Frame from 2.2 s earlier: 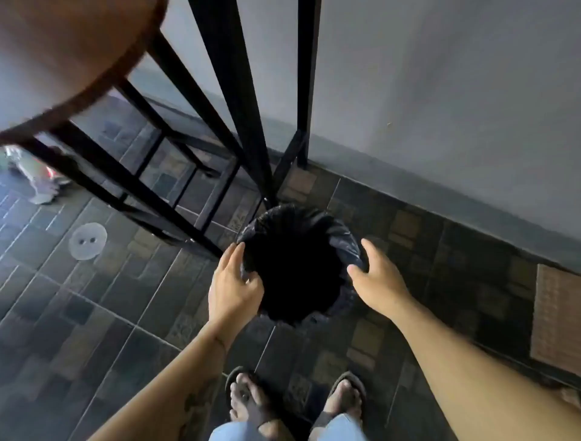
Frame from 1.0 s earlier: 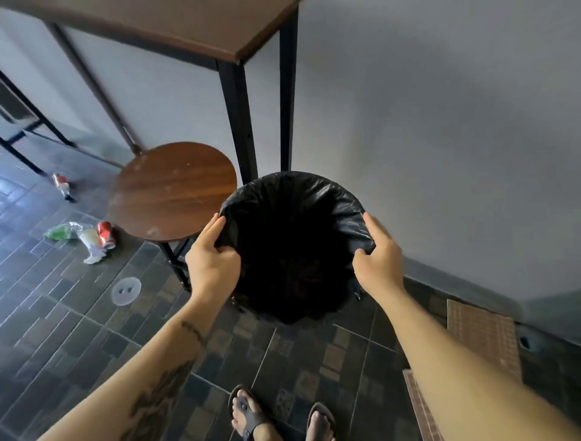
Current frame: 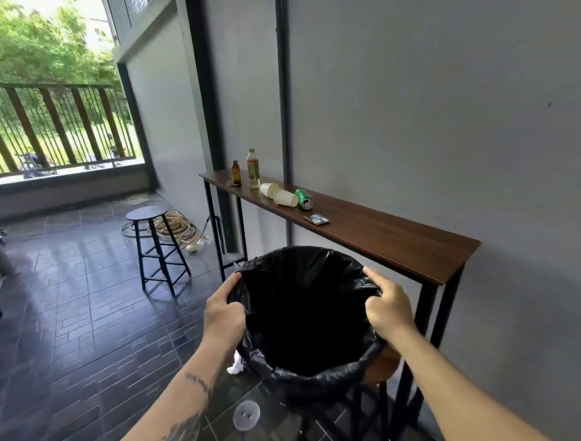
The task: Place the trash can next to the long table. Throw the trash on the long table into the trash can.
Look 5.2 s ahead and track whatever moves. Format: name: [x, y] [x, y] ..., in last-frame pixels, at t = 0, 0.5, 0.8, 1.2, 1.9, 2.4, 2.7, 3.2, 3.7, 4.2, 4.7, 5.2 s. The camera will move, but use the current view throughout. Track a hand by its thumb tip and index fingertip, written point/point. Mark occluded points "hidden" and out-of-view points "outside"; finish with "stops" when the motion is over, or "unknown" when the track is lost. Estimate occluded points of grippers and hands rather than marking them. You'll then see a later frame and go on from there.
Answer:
trash can with black liner: [307, 323] [258, 291] [264, 273] [263, 265] [254, 246] [253, 244] [261, 241] [265, 239] [257, 237] [233, 234] [226, 225] [233, 224]
small blue packet: [317, 219] [317, 219] [317, 219] [317, 219] [309, 232] [274, 260] [256, 274] [256, 274] [256, 274] hidden hidden hidden
green soda can: [304, 199] [304, 199] [304, 199] [304, 199] [304, 199] [304, 199] [299, 197] [304, 198] [298, 196] [252, 224] [238, 235] [238, 235]
white paper cup: [286, 198] [286, 198] [286, 198] [286, 198] [286, 198] [286, 198] [286, 198] [289, 204] [288, 204] [248, 243] [220, 243] [220, 243]
white paper cup: [270, 190] [270, 190] [270, 190] [270, 190] [270, 190] [270, 190] [270, 190] [270, 190] [270, 190] [270, 190] [270, 190] [282, 201]
left hand: [234, 317]/[239, 275] [207, 281]/[214, 250] [220, 266]/[224, 244] [225, 258]/[230, 239] [229, 234]/[240, 222] [232, 231]/[241, 221] [236, 228]/[244, 218] [239, 228]/[246, 217] [232, 226]/[240, 216] [210, 223]/[220, 212] [202, 216]/[211, 206] [208, 215]/[212, 206]
right hand: [377, 307]/[364, 268] [316, 278]/[310, 251] [312, 256]/[307, 237] [299, 235]/[298, 226] [289, 223]/[293, 218] [261, 218]/[267, 211] [287, 201]/[297, 188] [285, 205]/[295, 198] [274, 199]/[288, 198] [230, 228]/[241, 220] [237, 206]/[241, 199] [260, 193]/[269, 180]

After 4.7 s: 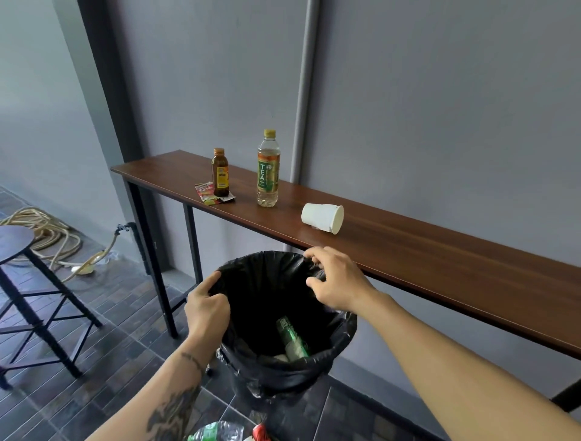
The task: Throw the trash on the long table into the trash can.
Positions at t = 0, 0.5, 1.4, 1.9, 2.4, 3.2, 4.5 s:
trash can with black liner: [281, 323] [279, 304] [265, 284] [236, 274] [220, 272] [213, 278] [228, 255]
white paper cup: [322, 217] [318, 217] [207, 329] stops
tea bottle with yellow cap: [268, 169] [268, 169] [268, 169] [268, 171] [238, 177] [222, 325] [222, 325]
small brown glass bottle: [221, 173] [221, 173] [221, 173] [221, 173] [221, 173] [221, 173] [220, 188]
red snack wrapper: [212, 194] [212, 194] [212, 194] [212, 194] [212, 194] [212, 194] [214, 209]
left hand: [216, 311]/[220, 273] [219, 296]/[214, 265] [212, 287]/[198, 262] [177, 276]/[173, 250] [161, 266]/[164, 241] [157, 273]/[157, 246] [175, 256]/[165, 236]
right hand: [311, 280]/[306, 255] [322, 229]/[330, 198] [269, 242]/[257, 214] [257, 177]/[281, 163] [227, 177]/[232, 165] [218, 199]/[222, 188] [215, 185]/[214, 181]

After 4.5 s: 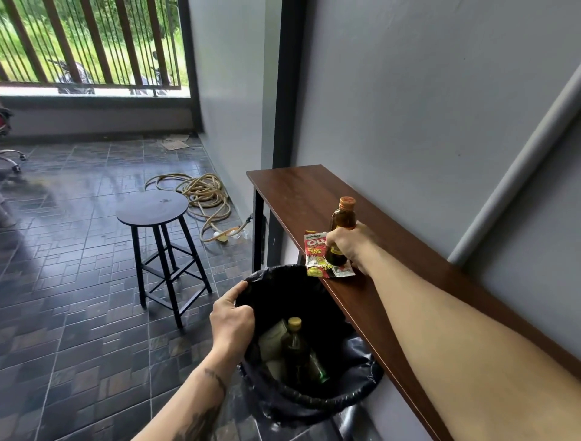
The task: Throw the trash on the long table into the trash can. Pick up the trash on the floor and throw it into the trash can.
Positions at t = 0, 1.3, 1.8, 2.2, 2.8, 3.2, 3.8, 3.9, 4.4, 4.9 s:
trash can with black liner: [307, 346] [257, 392] outside outside outside [140, 415] [181, 390] [182, 388] [184, 385] [186, 380]
small brown glass bottle: [341, 231] hidden hidden [174, 412] stops
red snack wrapper: [323, 257] [182, 400] stops
left hand: [244, 319]/[247, 283] [178, 358]/[197, 318] outside/[183, 384] outside [27, 435]/[66, 388] [98, 385]/[112, 362] [148, 377]/[152, 362] [149, 375]/[153, 360] [153, 376]/[160, 358] [171, 387]/[182, 383]
right hand: [328, 242]/[330, 233] [276, 407]/[295, 367] outside outside outside [166, 424]/[194, 400] [197, 396]/[216, 380] [197, 396]/[217, 379] [194, 405]/[211, 384] [200, 418]/[221, 401]

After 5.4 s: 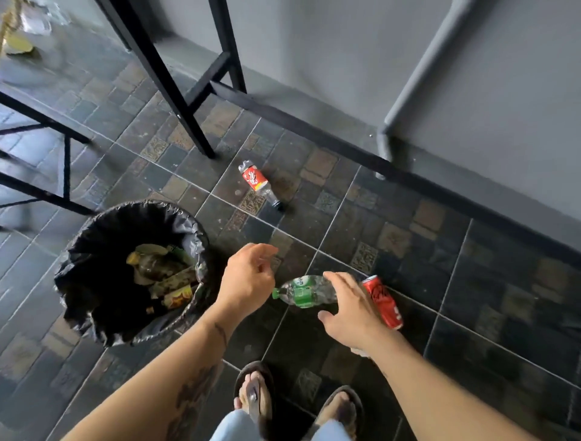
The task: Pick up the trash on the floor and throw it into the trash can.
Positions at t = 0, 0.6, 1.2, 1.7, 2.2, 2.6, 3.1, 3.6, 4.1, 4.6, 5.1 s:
plastic bottle with red label: [260, 184] [260, 184] [260, 202] [144, 193] [129, 287] [154, 291] [188, 296] stops
plastic bottle with green label: [309, 292] [309, 292] [307, 234] [229, 191] [165, 248] [160, 227] stops
white paper cup: [360, 310] [360, 310] [360, 310] [360, 310] [360, 310] [360, 310] [360, 310] [367, 318] [354, 316] [336, 267] [327, 263]
red cola can: [383, 302] [383, 302] [383, 302] [383, 302] [383, 302] [383, 302] [383, 302] [380, 300] [394, 302] [355, 335] [344, 345]
crumpled white tissue: [360, 351] [360, 351] [360, 351] [360, 351] [360, 351] [360, 351] [360, 351] [360, 351] [360, 351] [364, 323] [346, 322]
left hand: [261, 265]/[276, 252] [270, 217]/[278, 187] [274, 207]/[276, 196] [142, 166]/[142, 164] [113, 255]/[104, 242] [187, 182]/[196, 169] [328, 253]/[331, 250] [368, 325]/[378, 299] [350, 321]/[373, 301] [339, 286]/[346, 263] [329, 282]/[334, 259]
right hand: [318, 311]/[325, 271] [311, 308]/[294, 265] [311, 248]/[321, 226] [228, 190]/[239, 172] [168, 245]/[173, 216] [231, 221]/[232, 186] [361, 249]/[368, 226] [381, 314]/[394, 284] [393, 323]/[414, 304] [367, 361]/[370, 326] [363, 358]/[352, 324]

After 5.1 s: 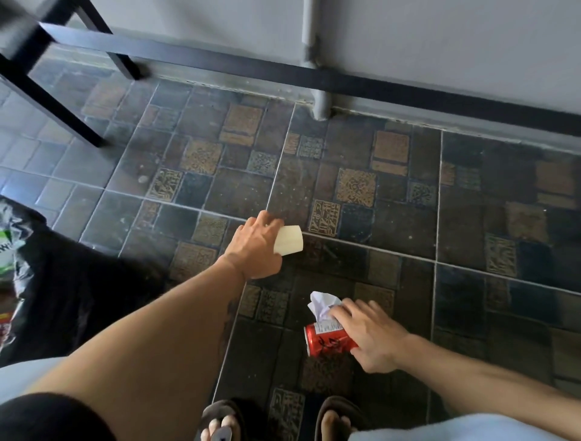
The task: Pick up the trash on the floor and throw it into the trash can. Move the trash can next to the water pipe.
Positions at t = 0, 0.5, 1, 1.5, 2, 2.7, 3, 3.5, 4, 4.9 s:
trash can with black liner: [54, 282] [54, 282] [54, 282] [54, 282] [54, 282] [54, 282] [93, 301] outside hidden hidden
white paper cup: [285, 240] [257, 192] outside outside stops
red cola can: [330, 338] [309, 227] outside outside stops
crumpled white tissue: [324, 307] [321, 207] [71, 177] [13, 278] stops
left hand: [279, 256]/[281, 224] [247, 201]/[234, 167] outside outside outside outside outside unknown
right hand: [352, 348]/[326, 305] [326, 255]/[323, 214] outside outside unknown

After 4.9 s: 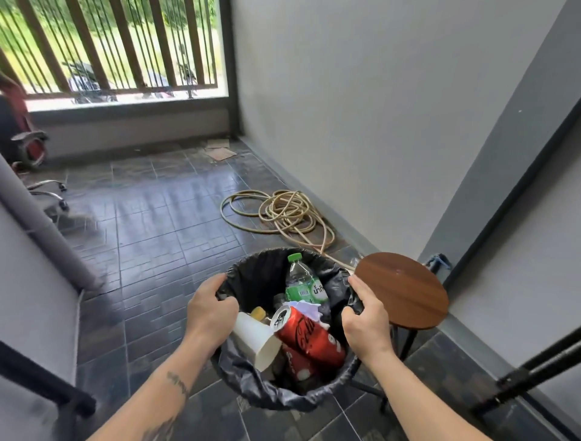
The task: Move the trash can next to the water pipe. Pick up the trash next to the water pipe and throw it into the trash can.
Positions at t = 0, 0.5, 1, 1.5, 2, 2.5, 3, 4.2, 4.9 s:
trash can with black liner: [286, 327] [273, 259] [295, 222] [302, 227] [299, 249] [296, 253] [292, 260] [277, 256] [277, 256]
left hand: [228, 303]/[240, 276] [242, 220]/[239, 207] [276, 183]/[276, 176] [292, 187]/[293, 183] [291, 215]/[291, 212] [291, 220]/[291, 218] [289, 223]/[291, 221] [350, 250]/[352, 249] [353, 261]/[354, 261]
right hand: [346, 311]/[346, 279] [316, 234]/[320, 215] [324, 198]/[332, 189] [323, 203]/[333, 200] [316, 222]/[325, 225] [314, 230]/[321, 228] [314, 231]/[319, 230] [365, 249]/[371, 246] [371, 265]/[375, 261]

